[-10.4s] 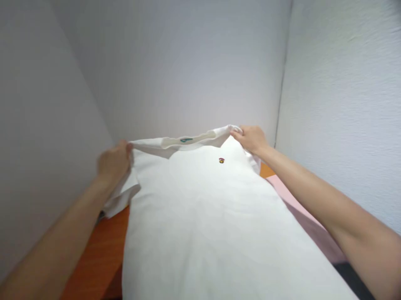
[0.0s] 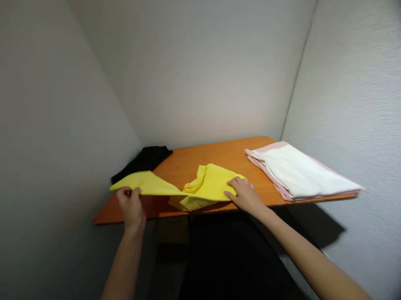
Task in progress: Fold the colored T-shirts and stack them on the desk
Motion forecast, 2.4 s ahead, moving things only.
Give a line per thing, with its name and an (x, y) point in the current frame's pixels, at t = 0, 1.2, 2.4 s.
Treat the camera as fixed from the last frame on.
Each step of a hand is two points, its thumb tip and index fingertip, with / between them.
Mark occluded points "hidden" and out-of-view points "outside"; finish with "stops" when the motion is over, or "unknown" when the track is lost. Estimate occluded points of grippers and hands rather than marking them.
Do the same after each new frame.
yellow T-shirt: (197, 188) (189, 195) (188, 178)
left hand: (138, 188)/(130, 189) (208, 151)/(209, 161) (124, 124)/(118, 121)
right hand: (228, 191)/(230, 186) (208, 160)/(211, 162) (230, 113)/(232, 116)

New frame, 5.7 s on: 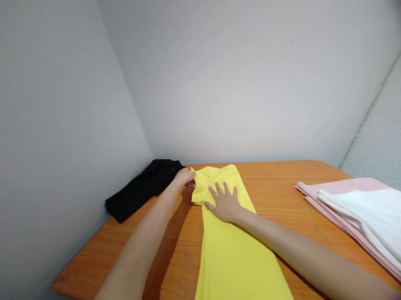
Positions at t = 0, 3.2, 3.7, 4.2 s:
yellow T-shirt: (232, 238) hidden outside outside
black T-shirt with heart print: (133, 196) (133, 196) (140, 186) (185, 224)
left hand: (201, 175)/(196, 176) (227, 197)/(221, 186) (148, 185)/(142, 185) (233, 230)/(231, 227)

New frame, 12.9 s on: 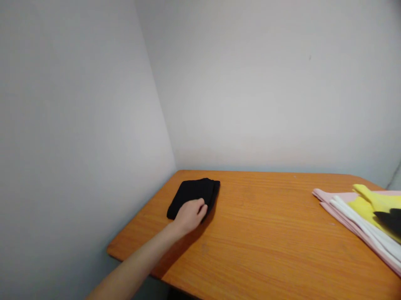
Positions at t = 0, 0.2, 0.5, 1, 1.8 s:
black T-shirt with round logo: (194, 196) (238, 261) outside outside hidden
left hand: (206, 208)/(203, 213) (205, 223)/(205, 224) (213, 216)/(211, 224) (254, 240)/(240, 255) unknown

